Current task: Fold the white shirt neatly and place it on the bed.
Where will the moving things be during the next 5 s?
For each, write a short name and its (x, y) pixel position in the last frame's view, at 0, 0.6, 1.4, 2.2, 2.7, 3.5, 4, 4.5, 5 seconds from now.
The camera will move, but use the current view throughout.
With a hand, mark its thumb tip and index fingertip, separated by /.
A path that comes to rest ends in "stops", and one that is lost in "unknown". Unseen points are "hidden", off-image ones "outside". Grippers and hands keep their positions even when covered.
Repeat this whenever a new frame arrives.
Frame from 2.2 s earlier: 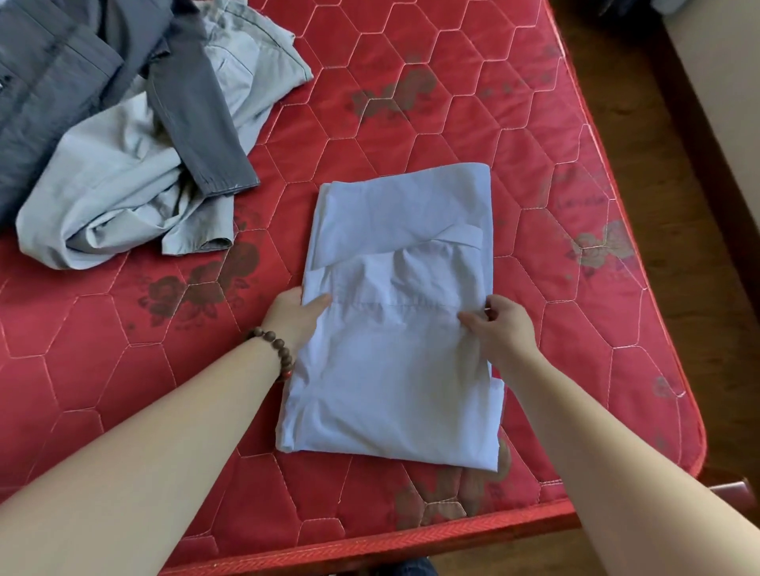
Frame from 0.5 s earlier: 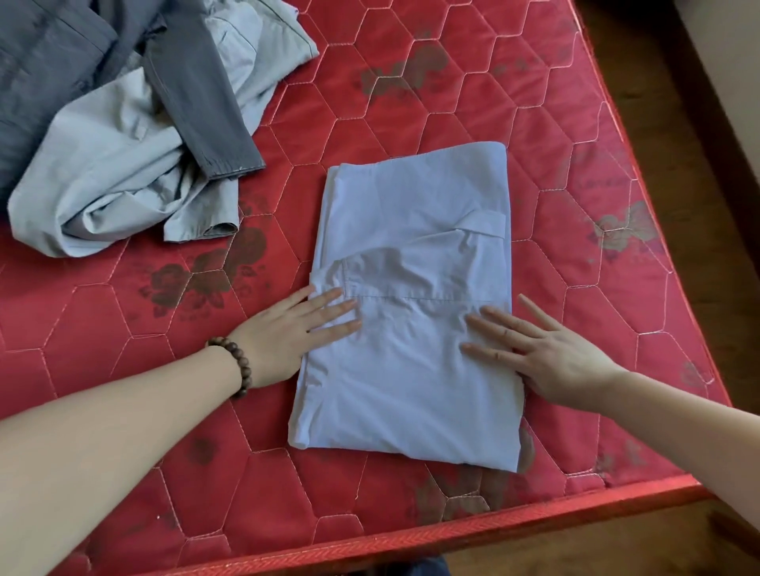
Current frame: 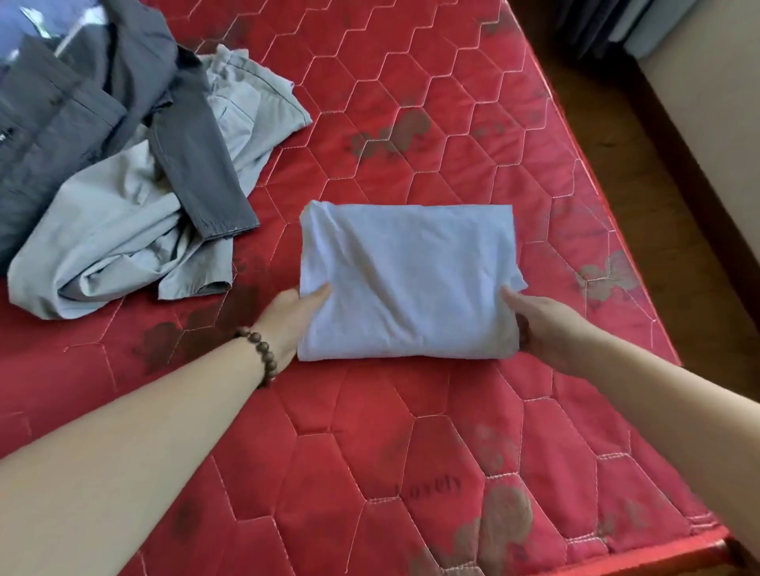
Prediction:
white shirt: (410, 281) (410, 295) (410, 295) (238, 414) outside outside outside stops
left hand: (336, 285)/(339, 297) (375, 280)/(375, 248) (365, 294)/(343, 259) (157, 418)/(139, 389) outside outside outside outside outside
right hand: (493, 288)/(481, 310) (433, 272)/(440, 237) (443, 279)/(468, 239) (273, 376)/(287, 330) outside outside outside outside outside

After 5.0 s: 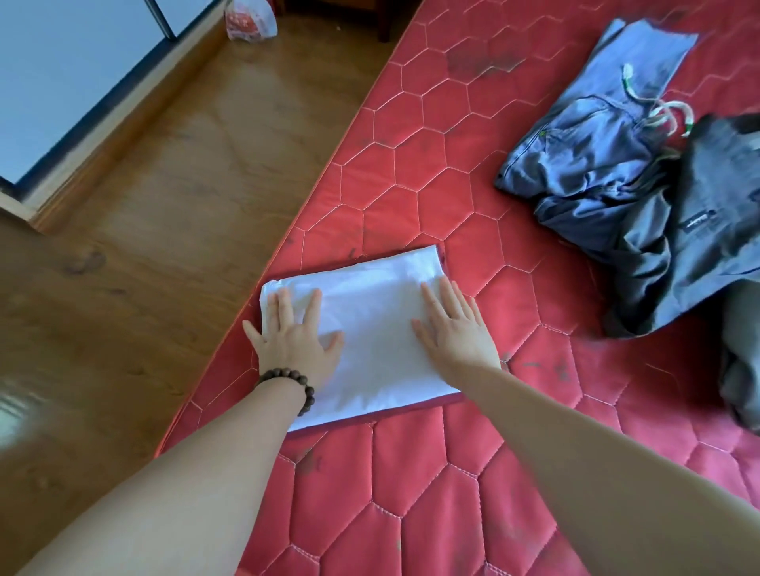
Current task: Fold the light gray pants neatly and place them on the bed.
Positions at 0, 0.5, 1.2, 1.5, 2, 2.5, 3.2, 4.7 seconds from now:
light gray pants: (742, 350) (742, 350) (742, 350) outside outside hidden hidden hidden
left hand: (339, 327)/(315, 288) (698, 467)/(637, 369) outside outside outside unknown
right hand: (416, 318)/(425, 281) outside outside outside outside unknown

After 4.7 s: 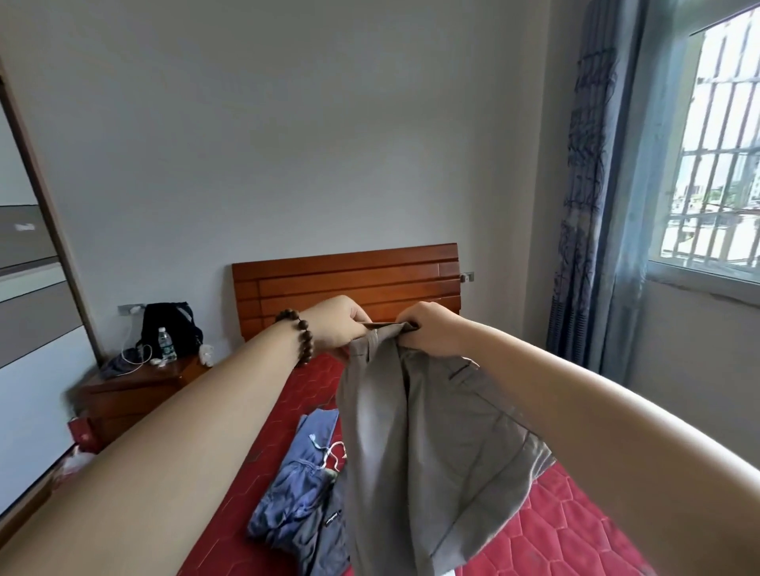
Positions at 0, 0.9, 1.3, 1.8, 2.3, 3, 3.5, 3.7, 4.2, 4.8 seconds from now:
light gray pants: (422, 445) (358, 418) (341, 420) (342, 426) (408, 482) outside outside hidden outside outside
left hand: (369, 334)/(377, 346) (274, 246)/(274, 261) (245, 279)/(236, 299) (225, 350)/(212, 341) (278, 380)/(285, 354) (422, 272)/(413, 266) (566, 438)/(551, 479) (539, 376)/(520, 428) (554, 529)/(511, 502) (311, 449)/(361, 496)
right hand: (397, 338)/(402, 346) (453, 397)/(459, 389) (436, 305)/(442, 292) (446, 286)/(439, 278) (580, 293)/(563, 295) unknown

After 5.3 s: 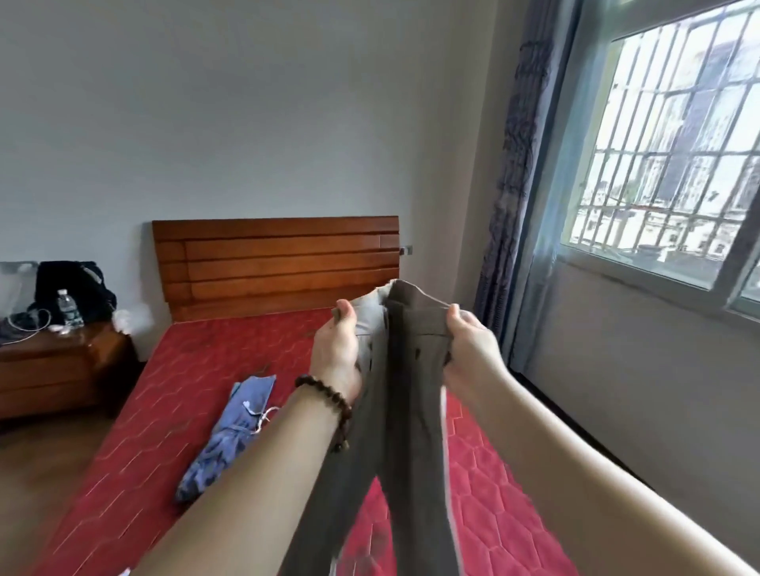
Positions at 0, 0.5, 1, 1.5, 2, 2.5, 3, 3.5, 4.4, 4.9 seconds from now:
light gray pants: (398, 433) (382, 392) (389, 318) (403, 279) (408, 299) (404, 322) (436, 412) (423, 391) (433, 385) (437, 393)
left hand: (349, 290)/(368, 310) (361, 265)/(359, 264) (344, 206)/(343, 207) (343, 160)/(345, 158) (352, 208)/(357, 207) (320, 194)/(350, 218) (381, 337)/(402, 344) (405, 314)/(410, 298) (389, 295)/(396, 305) (401, 293)/(409, 298)
right hand: (443, 306)/(425, 317) (435, 249)/(450, 238) (430, 184)/(432, 179) (456, 146)/(452, 150) (467, 217)/(454, 214) (474, 262)/(461, 265) (478, 291)/(472, 306) (509, 321)/(464, 343) (487, 295)/(475, 294) (491, 286)/(488, 289)

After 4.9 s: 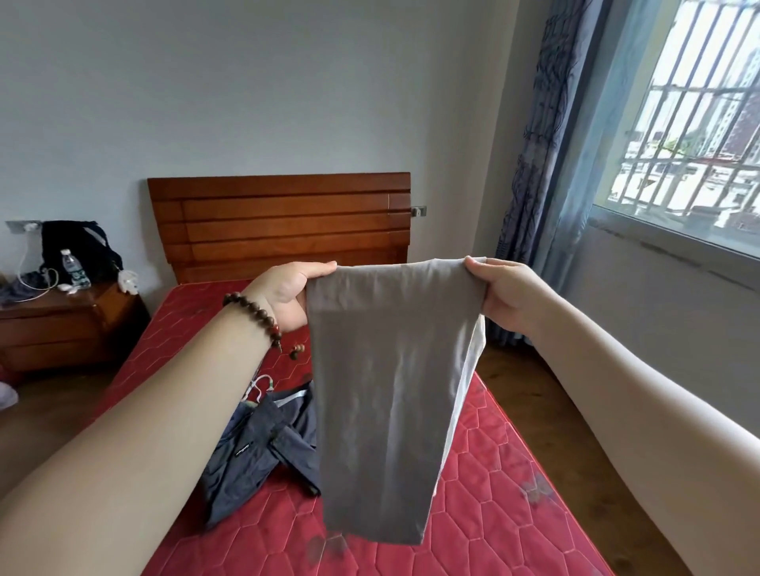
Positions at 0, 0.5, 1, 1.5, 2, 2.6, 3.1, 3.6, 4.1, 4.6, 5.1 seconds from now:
light gray pants: (389, 392) (391, 372) (391, 357) (401, 366) (414, 376) (409, 280) (410, 520) (420, 574) stops
left hand: (338, 270)/(350, 276) (330, 255)/(332, 255) (316, 270)/(336, 262) (341, 261)/(343, 249) (362, 258)/(359, 258) (380, 242)/(384, 239) outside outside outside (395, 507)/(385, 486) (394, 484)/(385, 463)
right hand: (461, 263)/(456, 266) (454, 251)/(454, 254) (452, 243)/(446, 244) (461, 247)/(462, 230) (463, 256)/(470, 257) (478, 245)/(473, 239) outside/(459, 575) outside outside/(447, 574) (420, 489)/(419, 477) (407, 478)/(409, 457)

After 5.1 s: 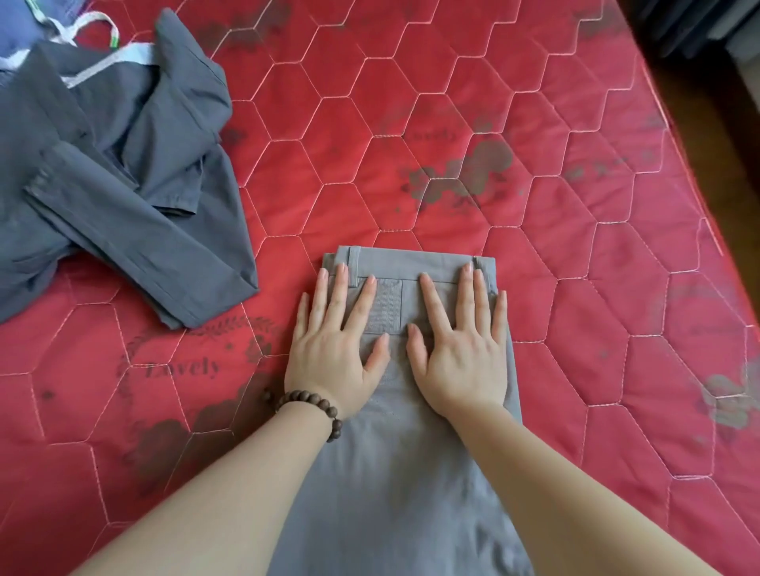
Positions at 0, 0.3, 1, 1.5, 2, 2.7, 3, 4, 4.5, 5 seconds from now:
light gray pants: (400, 451) (400, 451) (400, 451) (400, 451) (420, 478) (413, 360) (418, 354) (422, 366) (338, 430) (58, 482)
left hand: (380, 335)/(367, 281) (375, 332)/(361, 293) outside outside/(323, 551) (258, 557)/(314, 537) (330, 364)/(339, 341) (335, 339)/(323, 351) (386, 354)/(362, 307) (239, 441)/(215, 382) outside
right hand: (417, 324)/(431, 275) (418, 328)/(435, 283) outside outside/(496, 556) outside (515, 401)/(534, 418) (522, 392)/(541, 414) (436, 374)/(481, 320) (308, 457)/(345, 391) outside

